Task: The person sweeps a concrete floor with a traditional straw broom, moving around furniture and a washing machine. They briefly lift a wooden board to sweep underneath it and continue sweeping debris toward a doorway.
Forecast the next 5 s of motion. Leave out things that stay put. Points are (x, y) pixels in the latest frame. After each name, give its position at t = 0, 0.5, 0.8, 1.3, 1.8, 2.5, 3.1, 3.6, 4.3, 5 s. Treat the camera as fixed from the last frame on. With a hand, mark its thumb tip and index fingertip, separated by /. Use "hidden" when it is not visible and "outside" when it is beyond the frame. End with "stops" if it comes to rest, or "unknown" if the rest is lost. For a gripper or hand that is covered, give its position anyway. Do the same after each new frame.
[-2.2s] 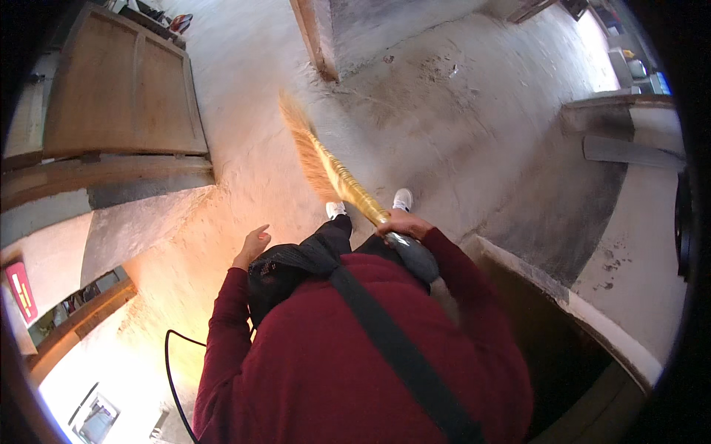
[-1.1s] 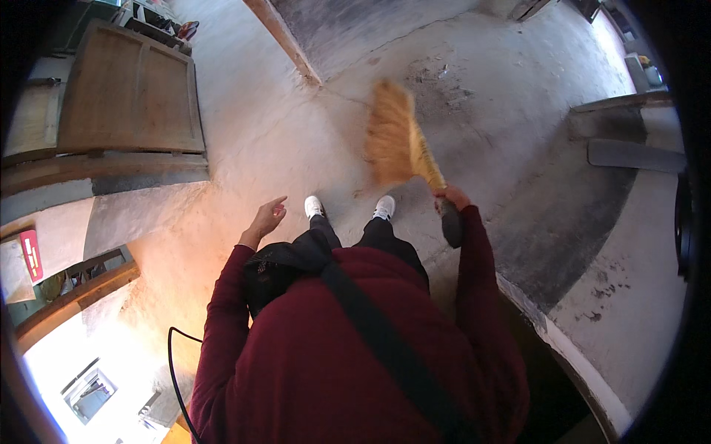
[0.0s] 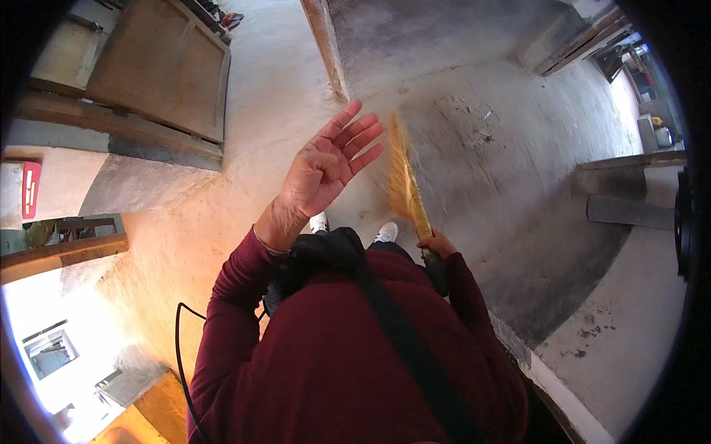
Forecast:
straw broom with gold-wrapped handle: (411, 193) (411, 192) (412, 190) (412, 190) (410, 192) (410, 190) (410, 188) (474, 179) (405, 146) (442, 130)
left hand: (342, 169)/(361, 106) (335, 172)/(353, 100) (332, 168)/(351, 91) (330, 156)/(352, 85) (333, 152)/(347, 87) (323, 169)/(333, 119) (357, 216)/(354, 224) (417, 212)/(438, 215) (445, 131)/(462, 136) (463, 83)/(473, 90)
right hand: (419, 245)/(421, 236) (419, 245)/(421, 234) (420, 244)/(421, 233) (419, 244)/(421, 234) (419, 245)/(421, 233) (419, 245)/(420, 232) (420, 241)/(421, 231) (470, 213)/(473, 208) (418, 186)/(415, 181) (456, 169)/(453, 165)

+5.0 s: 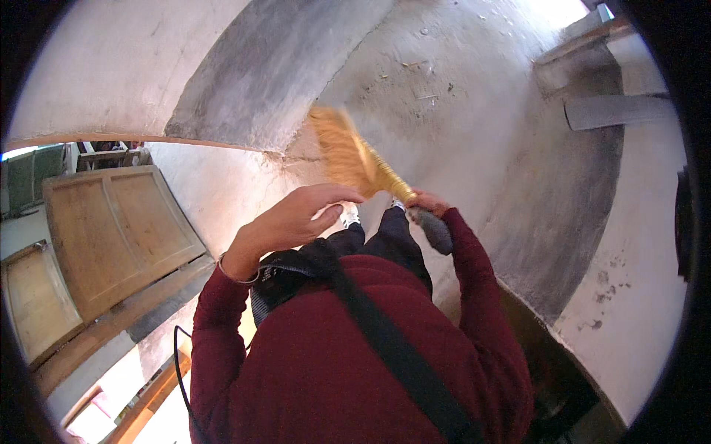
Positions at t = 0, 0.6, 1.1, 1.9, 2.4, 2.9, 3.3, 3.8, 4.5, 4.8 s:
straw broom with gold-wrapped handle: (371, 166) (379, 120) (402, 105) (424, 124) (471, 116) (454, 132) (484, 156) (435, 153) (449, 124) (470, 77)
left hand: (341, 209)/(359, 199) (398, 186)/(410, 176) (399, 184)/(407, 173) (423, 183)/(432, 173) (451, 180)/(458, 174) (466, 162)/(481, 159) (436, 116)/(453, 118) (371, 49)/(382, 55) (373, 46)/(384, 51) (401, 45)/(409, 51)
right hand: (405, 203)/(402, 196) (391, 155)/(387, 148) (411, 148)/(409, 140) (440, 176)/(437, 158) (474, 158)/(475, 145) (461, 180)/(461, 165) (455, 222)/(473, 209) (399, 139)/(399, 142) (406, 127)/(412, 133) (449, 91)/(449, 92)

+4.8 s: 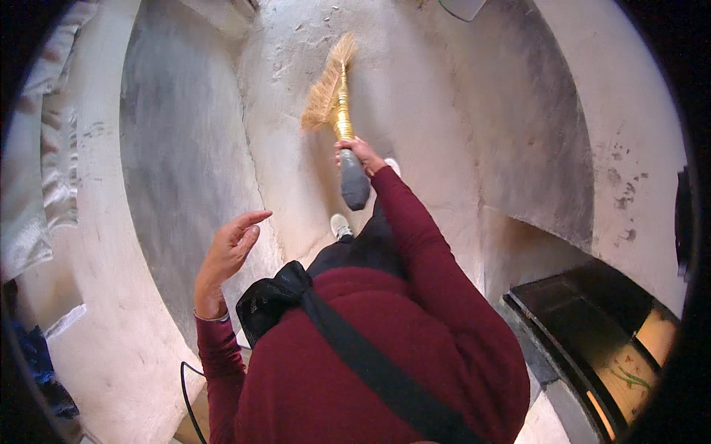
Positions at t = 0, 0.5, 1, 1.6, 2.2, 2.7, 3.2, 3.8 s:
straw broom with gold-wrapped handle: (341, 109) (464, 116) (447, 67) (386, 16) outside outside outside (352, 46)
left hand: (257, 229)/(267, 217) (351, 126)/(360, 119) (370, 62)/(379, 61) (330, 9)/(340, 11) outside outside outside (362, 48)/(362, 46)
right hand: (338, 146)/(340, 144) (452, 168)/(458, 158) (445, 113)/(449, 104) (400, 44)/(398, 44) (411, 17)/(405, 17) outside/(400, 0) (421, 20)/(423, 23) (409, 52)/(408, 54)

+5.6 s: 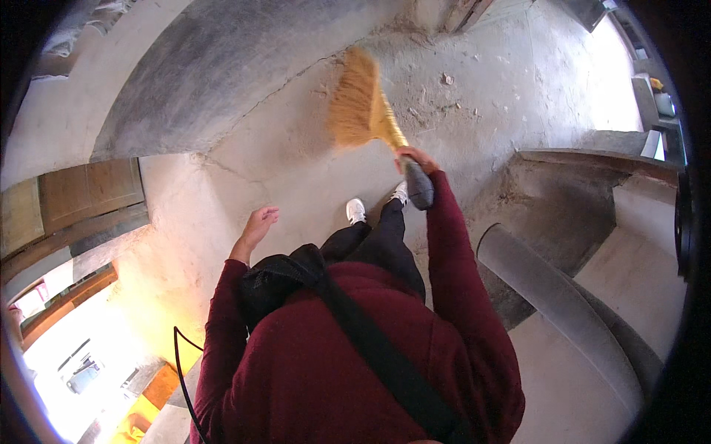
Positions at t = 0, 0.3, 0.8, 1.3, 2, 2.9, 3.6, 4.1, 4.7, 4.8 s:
straw broom with gold-wrapped handle: (383, 120) (438, 130) (408, 169) (459, 148) (458, 148) (477, 154) (477, 158) (529, 123) (451, 81) (476, 83)
left hand: (276, 214)/(279, 209) (281, 213)/(285, 209) (311, 190)/(314, 185) (340, 192)/(341, 187) (353, 189)/(355, 184) (353, 192)/(355, 188) (378, 168)/(380, 164) (380, 138)/(382, 135) (379, 94)/(380, 95) (377, 95)/(377, 95)
right hand: (403, 158)/(402, 156) (436, 161)/(435, 160) (428, 210)/(425, 207) (458, 201)/(458, 185) (465, 205)/(462, 190) (485, 206)/(484, 191) (487, 199)/(483, 189) (516, 164)/(523, 155) (463, 116)/(459, 109) (483, 121)/(479, 114)

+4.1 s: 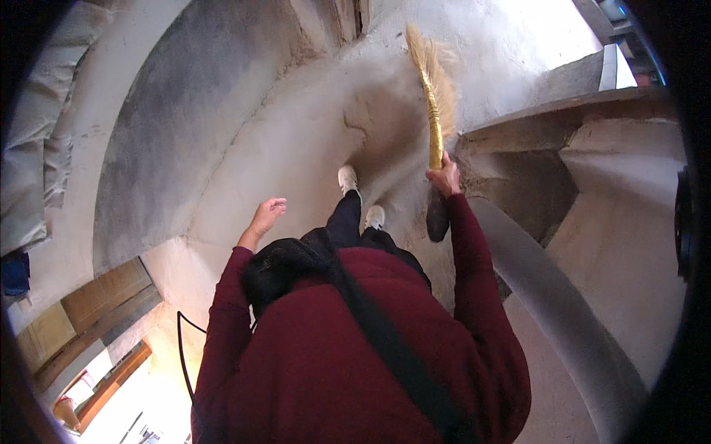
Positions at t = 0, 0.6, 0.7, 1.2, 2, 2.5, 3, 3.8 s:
straw broom with gold-wrapped handle: (434, 120) (336, 115) (362, 105) (367, 116) (446, 111) (468, 75) (477, 76) (465, 30)
left hand: (281, 207)/(286, 201) (273, 163)/(277, 160) (273, 163)/(277, 160) (286, 148)/(291, 145) (324, 128)/(329, 127) (328, 133)/(332, 132) (342, 111)/(346, 111) (327, 52)/(332, 55)
right hand: (432, 172)/(440, 158) (356, 149)/(354, 140) (377, 145)/(376, 137) (388, 150)/(387, 145) (465, 153)/(463, 146) (467, 120)/(471, 112) (473, 110)/(474, 106) (452, 48)/(454, 48)

